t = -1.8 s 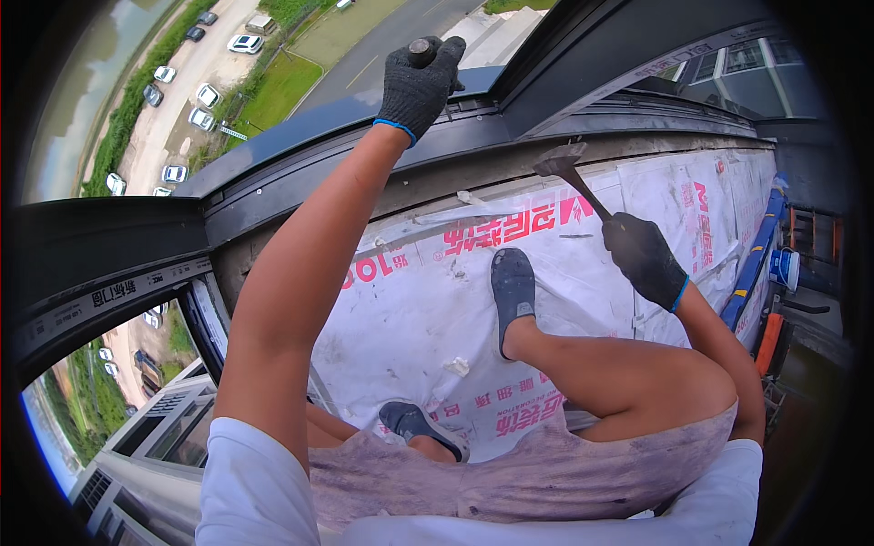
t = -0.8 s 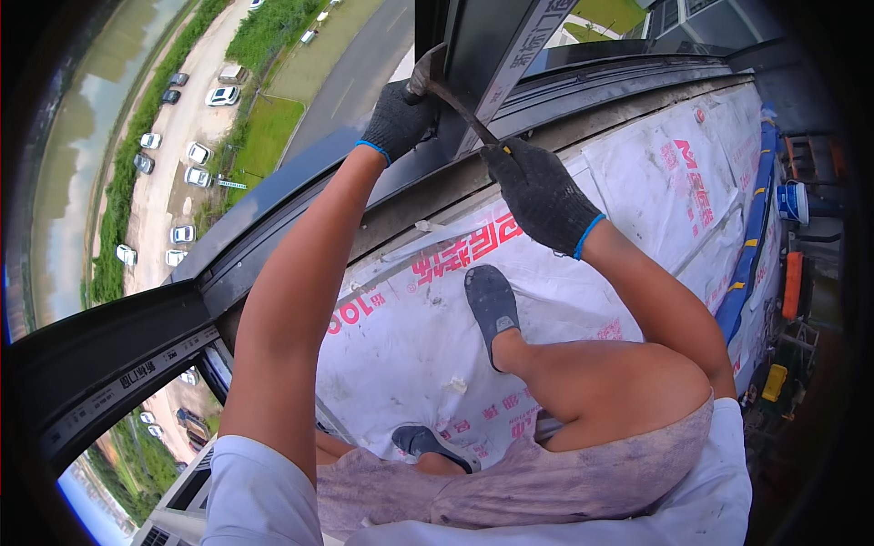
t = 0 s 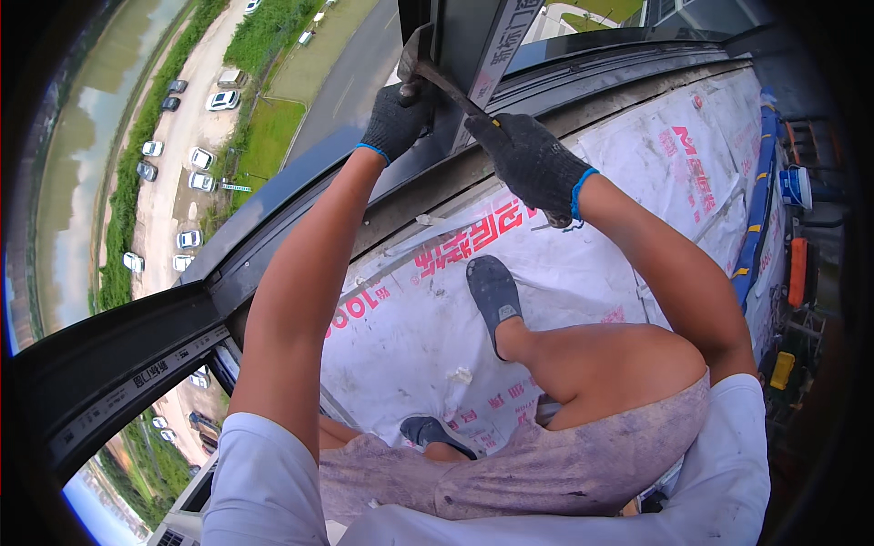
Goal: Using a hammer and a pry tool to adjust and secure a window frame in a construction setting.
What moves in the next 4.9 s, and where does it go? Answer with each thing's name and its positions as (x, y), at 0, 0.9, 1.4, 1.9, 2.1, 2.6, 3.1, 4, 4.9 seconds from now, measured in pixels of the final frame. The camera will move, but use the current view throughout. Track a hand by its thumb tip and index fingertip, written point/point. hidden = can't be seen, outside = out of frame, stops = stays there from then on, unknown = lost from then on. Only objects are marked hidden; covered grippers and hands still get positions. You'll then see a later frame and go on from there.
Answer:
hammer with black and yellow handle: (472, 109) (522, 64) (460, 94) (497, 108) (515, 141) (373, 243) (339, 255) (320, 296) outside
long screwdriver with dark handle: (410, 98) (415, 89) (407, 91) (293, 174) (250, 277) (246, 307) (230, 281) (267, 334) hidden
left hand: (433, 92)/(429, 103) (439, 88)/(437, 95) (431, 88)/(429, 95) (278, 141)/(286, 165) (242, 249)/(251, 271) (277, 299)/(270, 300) (250, 265)/(246, 266) (283, 312)/(274, 312) outside
right hand: (497, 141)/(476, 111) (500, 128)/(476, 95) (497, 145)/(468, 108) (526, 177)/(499, 134) (511, 170)/(526, 190) (397, 266)/(425, 264) (341, 271)/(370, 281) (320, 307)/(342, 316) (55, 342)/(81, 379)

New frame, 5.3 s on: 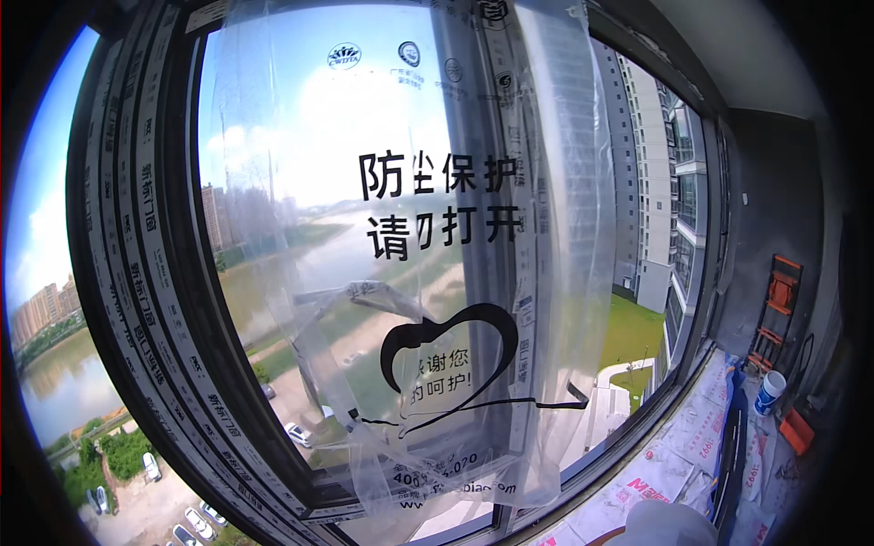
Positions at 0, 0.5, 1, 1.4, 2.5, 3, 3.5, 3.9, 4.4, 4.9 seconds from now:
left hand: outside outside outside/(638, 543) outside outside unknown
right hand: (500, 468)/(491, 474) (584, 472)/(574, 475) (613, 455)/(604, 457) (516, 501)/(506, 505) outside unknown

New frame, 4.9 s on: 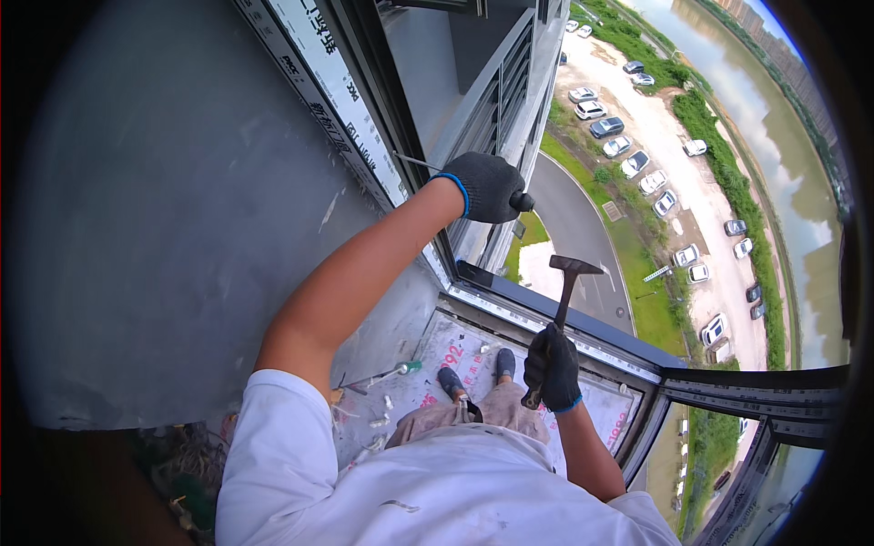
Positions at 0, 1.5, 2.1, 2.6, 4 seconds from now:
hammer with black and yellow handle: (561, 314) (546, 273) (538, 273) (613, 299) (523, 323)
long screwdriver with dark handle: (464, 179) (459, 181) (464, 175) (498, 239) hidden
left hand: (517, 204)/(497, 200) (512, 199)/(496, 191) (519, 190)/(498, 182) (538, 275)/(532, 261) (413, 445)/(419, 453)
right hand: (553, 325)/(540, 347) (563, 286)/(528, 307) (556, 283)/(521, 305) (620, 305)/(585, 312) (517, 312)/(532, 322)

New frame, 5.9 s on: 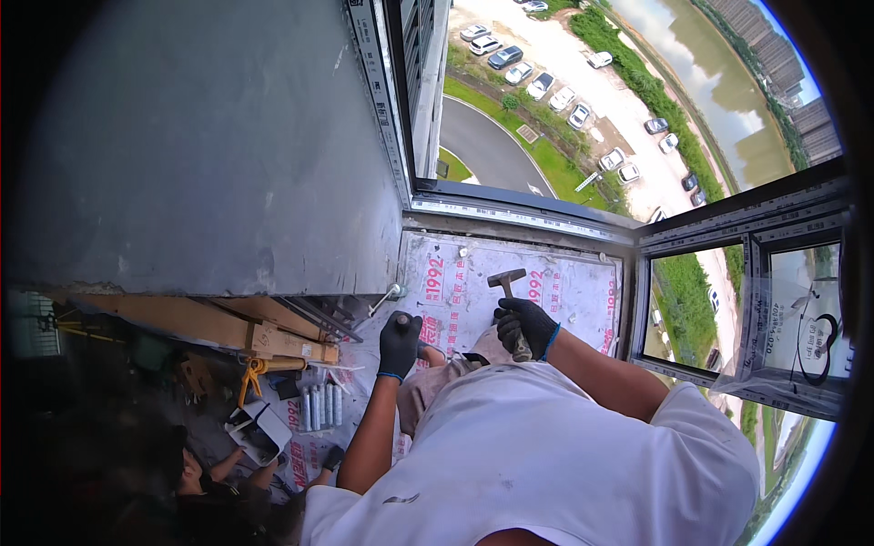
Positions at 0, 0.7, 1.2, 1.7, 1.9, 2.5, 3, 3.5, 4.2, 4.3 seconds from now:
hammer with black and yellow handle: (511, 303) (552, 224) (601, 145) (641, 54) (655, 34) outside outside outside hidden hidden
long screwdriver with dark handle: (402, 325) (489, 237) (540, 99) hidden hidden hidden hidden hidden hidden hidden
left hand: (419, 320)/(413, 328) (554, 250)/(549, 234) (558, 135)/(554, 108) outside unknown
right hand: (497, 302)/(509, 312) (550, 238)/(552, 260) (577, 153)/(573, 165) (647, 64)/(612, 76) (667, 45)/(636, 59) outside outside outside unknown

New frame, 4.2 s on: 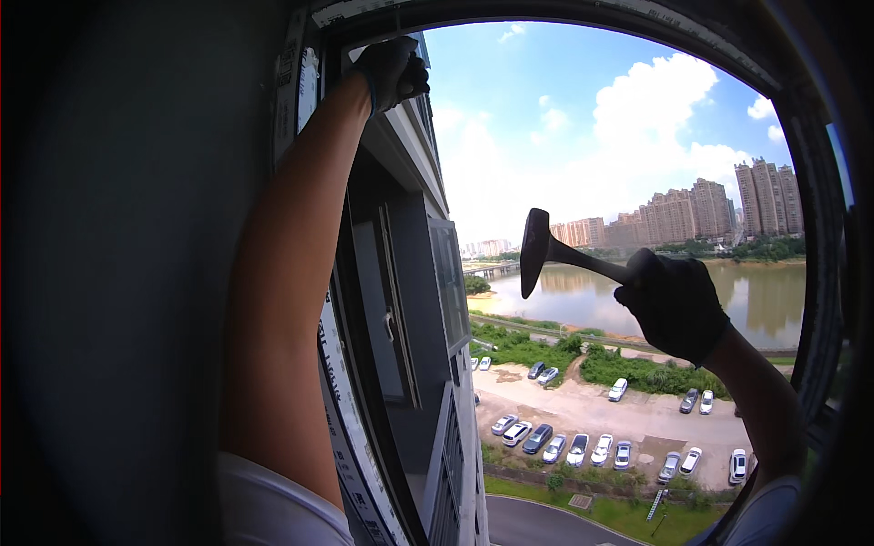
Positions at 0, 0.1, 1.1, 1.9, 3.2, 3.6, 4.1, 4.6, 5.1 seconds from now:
hammer with black and yellow handle: (601, 268) (574, 226) (470, 176) (482, 90) (488, 129) (490, 179) (497, 118) (616, 275) (732, 291)
long screwdriver with dark handle: (403, 46) (404, 51) (408, 53) (409, 44) (420, 48) (405, 45) (406, 48) (467, 74) (589, 49)
left hand: (418, 40)/(420, 57) (419, 41)/(419, 59) (422, 42)/(421, 55) (420, 31)/(422, 55) (422, 40)/(418, 51) (422, 41)/(419, 50) (420, 40)/(413, 52) (483, 70)/(486, 77) (602, 56)/(606, 66)
right hand: (620, 293)/(641, 284) (597, 244)/(621, 226) (502, 168)/(526, 133) (503, 113)/(532, 92) (507, 139)/(537, 107) (499, 128)/(535, 100) (518, 131)/(553, 108) (638, 277)/(669, 245) (752, 290)/(770, 261)

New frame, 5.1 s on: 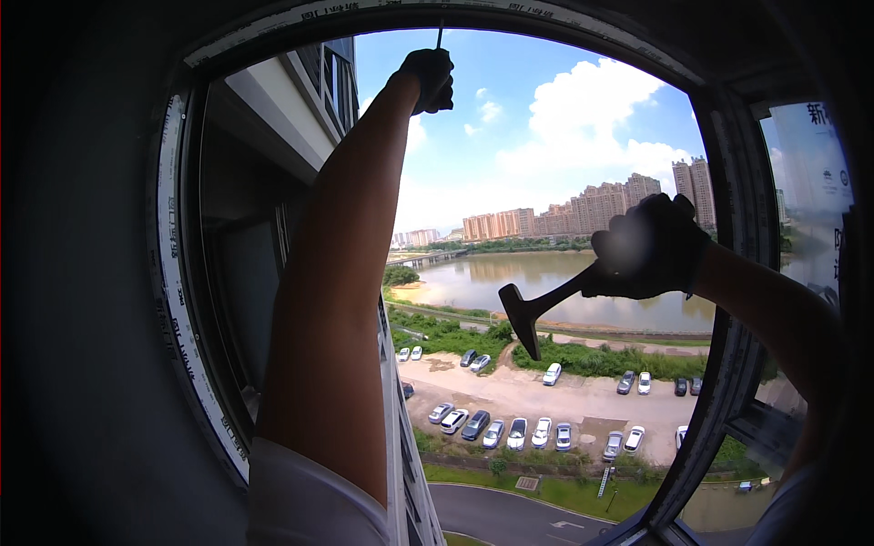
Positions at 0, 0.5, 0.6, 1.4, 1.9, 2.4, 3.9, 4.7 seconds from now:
hammer with black and yellow handle: (569, 288) (619, 281) (615, 277) (576, 169) (503, 117) (513, 116) (518, 89) (572, 149)
long screwdriver with dark handle: (437, 55) (440, 51) (433, 47) (439, 47) (443, 50) (451, 44) (450, 40) (443, 43)
left hand: (449, 60)/(456, 69) (450, 56)/(453, 64) (451, 57)/(450, 66) (453, 42)/(448, 59) (449, 37)/(453, 57) (461, 43)/(465, 60) (460, 41)/(461, 53) (451, 56)/(447, 69)
right hand: (595, 287)/(626, 256) (641, 283)/(668, 255) (636, 277)/(664, 249) (592, 181)/(616, 157) (522, 123)/(555, 106) (532, 122)/(559, 103) (530, 98)/(560, 90) (585, 156)/(617, 137)

